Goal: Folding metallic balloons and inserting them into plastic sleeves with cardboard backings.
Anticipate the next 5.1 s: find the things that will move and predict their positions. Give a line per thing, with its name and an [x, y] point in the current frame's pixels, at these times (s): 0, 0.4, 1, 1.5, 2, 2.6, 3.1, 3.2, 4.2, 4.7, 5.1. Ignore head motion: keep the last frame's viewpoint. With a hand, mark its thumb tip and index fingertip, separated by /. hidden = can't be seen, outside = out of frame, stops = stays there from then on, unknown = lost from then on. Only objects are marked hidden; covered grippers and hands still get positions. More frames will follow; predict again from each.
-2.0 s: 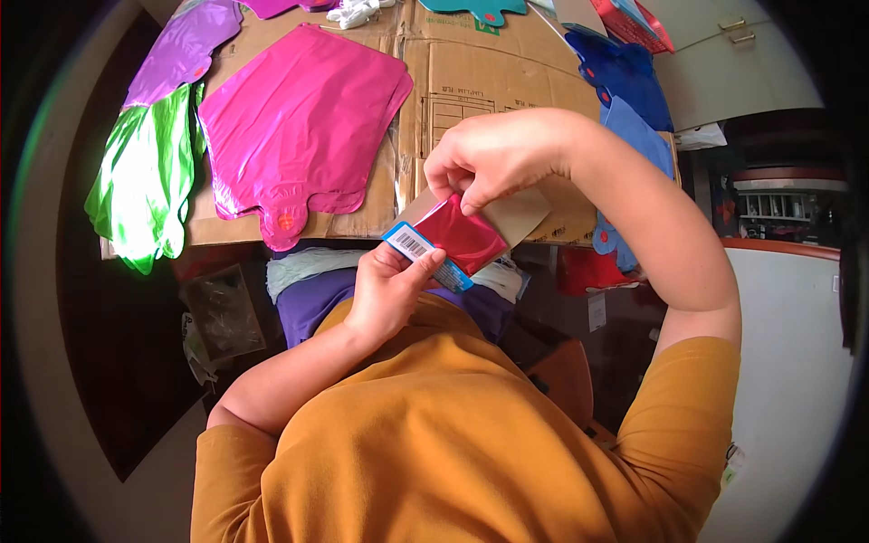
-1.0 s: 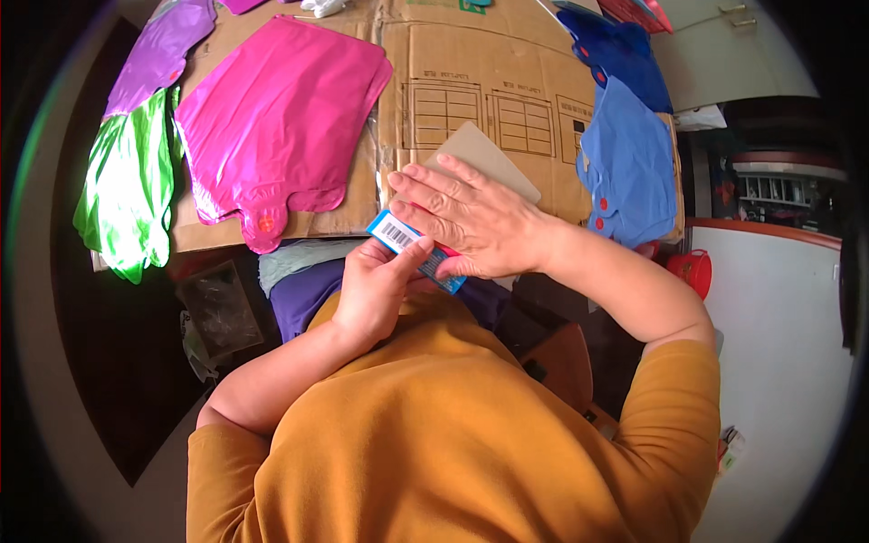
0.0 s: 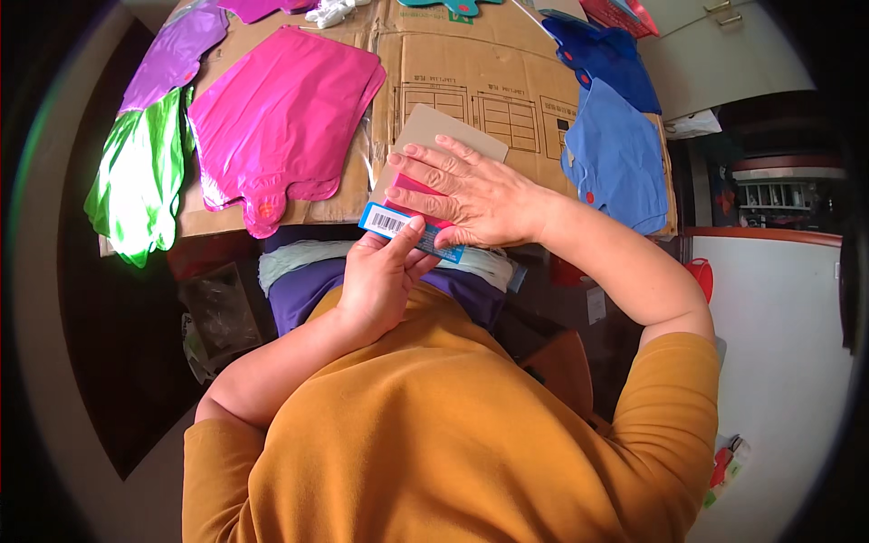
cardboard backing with blue barcode flap: [437, 179] [434, 183] [421, 173] [417, 182] [434, 183] [424, 214] [423, 195] [427, 198] [395, 158] [403, 137] [403, 135]
folded pink foil balloon: [422, 201] [418, 200] [420, 188] [417, 202] [427, 206] [430, 246] [420, 221] [421, 219] [385, 179] [386, 159] [386, 154]
coil of white ribbon: hidden hidden outside outside [506, 19] [436, 217] hidden hidden [414, 130] [414, 98] [416, 94]
left hand: [415, 217]/[418, 213] [413, 219]/[423, 217] [404, 225]/[415, 217] [397, 229]/[410, 220] [402, 237]/[419, 227] [403, 269]/[419, 264] [400, 249]/[410, 241] [401, 250]/[406, 243] [365, 207]/[375, 195] [364, 189]/[374, 179] [366, 181]/[377, 172]
right hand: [436, 250]/[388, 198] [428, 236]/[388, 188] [427, 133]/[389, 114] outside [543, 40]/[531, 41] [459, 233]/[445, 229] [419, 235]/[415, 235] [414, 228]/[406, 217] outside outside outside

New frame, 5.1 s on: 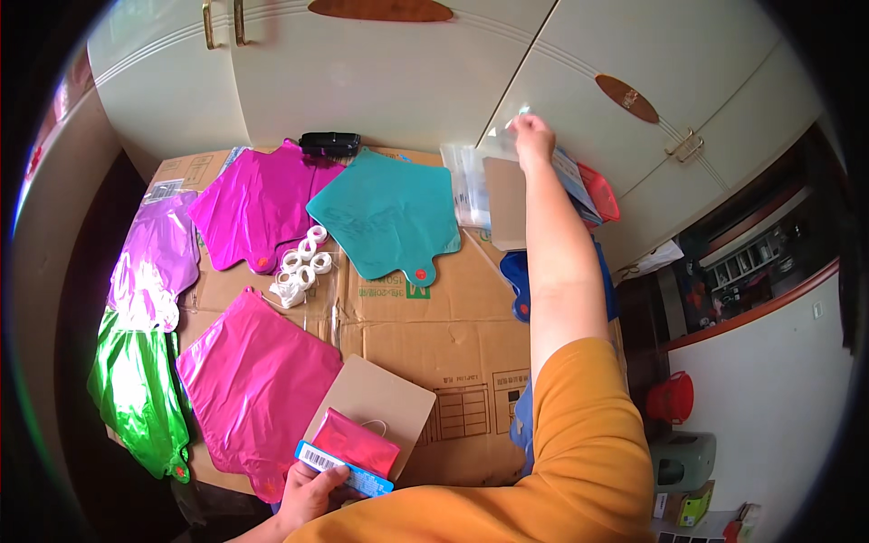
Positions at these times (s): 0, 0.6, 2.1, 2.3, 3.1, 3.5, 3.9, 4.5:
cardboard backing with blue barcode flap: [368, 425] [334, 481] [389, 492] [382, 492] [370, 481] [372, 491] [387, 497] [444, 513]
folded pink foil balloon: [356, 444] [323, 507] [386, 535] [388, 535] [384, 502] [379, 509] [392, 510] [457, 525]
coil of white ribbon: [373, 428] [337, 490] [382, 523] [384, 526] hidden hidden hidden hidden
clear plastic sleeve: [508, 152] [418, 408] [415, 444] [415, 444] [415, 444] [415, 440] [415, 435] [414, 429]
left hand: [342, 469]/[349, 460] [315, 524]/[317, 514] outside/[379, 521] outside/[397, 528] [378, 509]/[377, 488] [354, 511]/[362, 500] [374, 514]/[379, 506] [392, 453]/[396, 445]
right hand: [516, 118]/[514, 123] [402, 333]/[409, 333] [397, 531]/[392, 517] [397, 528]/[393, 518] [390, 517]/[385, 504] [390, 526]/[383, 515] [405, 520]/[396, 512] [473, 528]/[466, 525]

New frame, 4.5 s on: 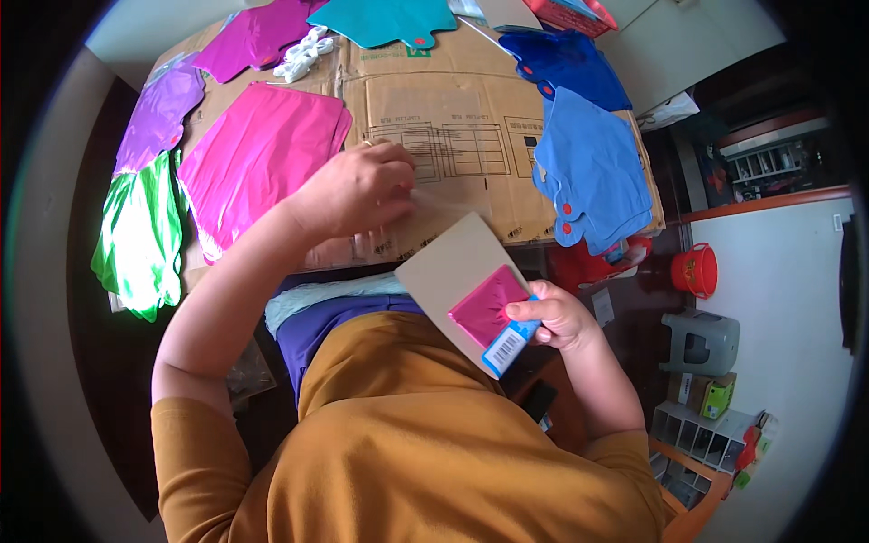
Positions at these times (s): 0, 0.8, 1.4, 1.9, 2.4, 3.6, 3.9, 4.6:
cardboard backing with blue barcode flap: [472, 289] [437, 282] [443, 282] [459, 266] [457, 267] [461, 272] [466, 271] [450, 256]
folded pink foil balloon: [490, 305] [460, 295] [464, 294] [471, 281] [475, 280] [477, 287] [482, 285] [462, 268]
clear plastic sleeve: [425, 147] [411, 171] [435, 167] [437, 155] [435, 161] [422, 162] [420, 163] [421, 170]
left hand: [405, 197]/[407, 183] [399, 197]/[390, 193] [398, 189]/[400, 181] [412, 190]/[407, 184] [407, 206]/[411, 196] [377, 233]/[413, 187] [375, 238]/[412, 187] [377, 241]/[422, 179]
right hand: [510, 307]/[502, 307] [482, 294]/[475, 289] [487, 296]/[480, 294] [490, 284]/[488, 285] [502, 282]/[490, 284] [500, 291]/[499, 294] [503, 289]/[498, 290] [480, 273]/[477, 277]

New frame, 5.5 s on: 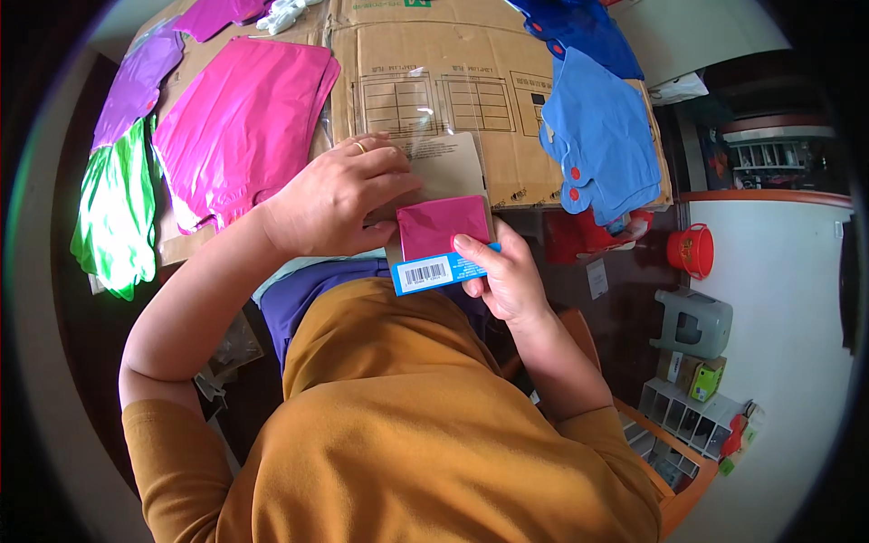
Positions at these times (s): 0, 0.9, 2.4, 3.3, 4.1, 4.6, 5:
cardboard backing with blue barcode flap: [437, 213] [424, 215] [406, 191] [386, 161] [398, 162] [411, 175] [402, 157]
folded pink foil balloon: [444, 227] [448, 229] [414, 203] [396, 172] [405, 176] [415, 193] [404, 169]
clear plastic sleeve: [418, 140] [412, 159] [397, 160] [381, 143] [391, 142] [411, 153] [402, 160]
left hand: [382, 219]/[416, 180] [428, 216]/[438, 192] [370, 205]/[407, 206] [401, 227]/[426, 226] [384, 230]/[396, 229] [379, 238]/[393, 239] [368, 220]/[383, 243]
right hand: [462, 231]/[458, 232] [441, 243]/[440, 236] [449, 261]/[443, 235] [429, 228]/[422, 199] [460, 201]/[486, 179] [457, 222]/[443, 233] [458, 199]/[444, 229]

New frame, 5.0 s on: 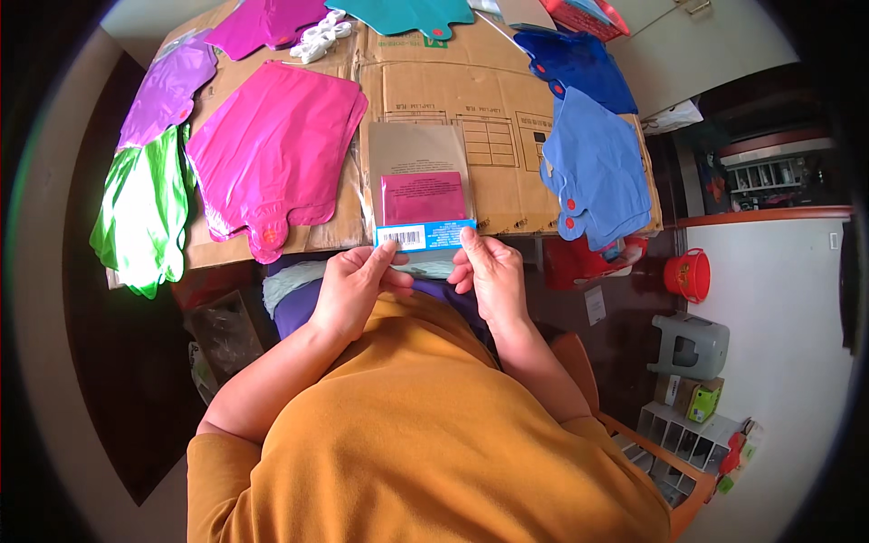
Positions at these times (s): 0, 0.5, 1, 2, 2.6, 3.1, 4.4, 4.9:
cardboard backing with blue barcode flap: [421, 187] [414, 191] [415, 195] [408, 180] [415, 172] [429, 168] [424, 154] [429, 140]
folded pink foil balloon: [422, 198] [421, 207] [422, 209] [413, 191] [421, 186] [437, 182] [427, 169] [433, 156]
clear plastic sleeve: [421, 190] [414, 191] [412, 194] [408, 183] [415, 176] [428, 172] [424, 161] [429, 146]
left hand: [390, 241]/[401, 262] [422, 256]/[412, 246] [438, 238]/[442, 225] [407, 246]/[418, 225] [397, 232]/[407, 196] [446, 219]/[451, 169] [440, 226]/[462, 189] [450, 209]/[469, 173]
right hand: [469, 226]/[455, 252] [473, 232]/[453, 246] [458, 236]/[454, 255] [449, 237]/[433, 249] [448, 231]/[438, 250] [448, 233]/[442, 261] [490, 238]/[501, 260] [514, 36]/[518, 34]

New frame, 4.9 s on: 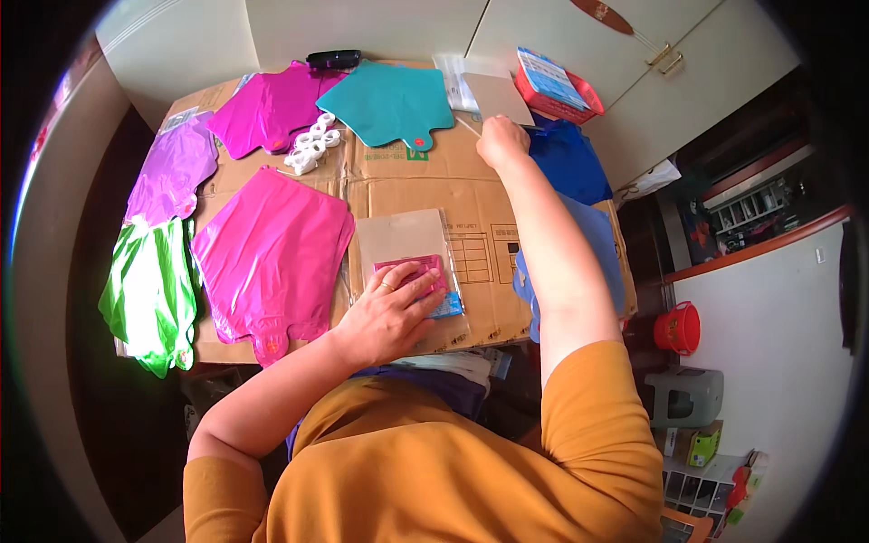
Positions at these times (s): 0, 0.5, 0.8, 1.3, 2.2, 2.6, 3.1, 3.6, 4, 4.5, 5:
cardboard backing with blue barcode flap: [406, 262] [405, 269] [404, 269] [408, 269] [405, 271] [413, 285] [417, 290] [409, 283] [412, 288] stops
folded pink foil balloon: [410, 277] [410, 281] [409, 279] [413, 278] [414, 278] [420, 293] [426, 300] [418, 292] [420, 297] [417, 301] [411, 303]
clear plastic sleeve: [406, 267] [405, 275] [404, 276] [407, 275] [405, 277] [414, 291] [417, 294] [409, 289] stops
thin white straw: [471, 129] [476, 320] [464, 331] [455, 297] [442, 266] [450, 280] [455, 287] [445, 279] [448, 283] [447, 286] [442, 277]
left hand: [427, 325]/[442, 292] [419, 324]/[419, 311] [421, 315]/[421, 308] [417, 327]/[428, 314] [410, 326]/[427, 307] [411, 342]/[435, 320] [412, 351]/[434, 328] [401, 340]/[424, 316] [406, 347]/[428, 322] [392, 345]/[423, 330] [384, 344]/[377, 339]
right hand: [486, 136]/[490, 133] [507, 345]/[509, 338] [488, 359]/[492, 350] [466, 352]/[463, 332] [474, 305]/[476, 299] [476, 342]/[476, 330] [475, 343]/[481, 336] [485, 364]/[490, 360] [473, 344]/[476, 341] [517, 392]/[531, 392] [446, 330]/[471, 327]

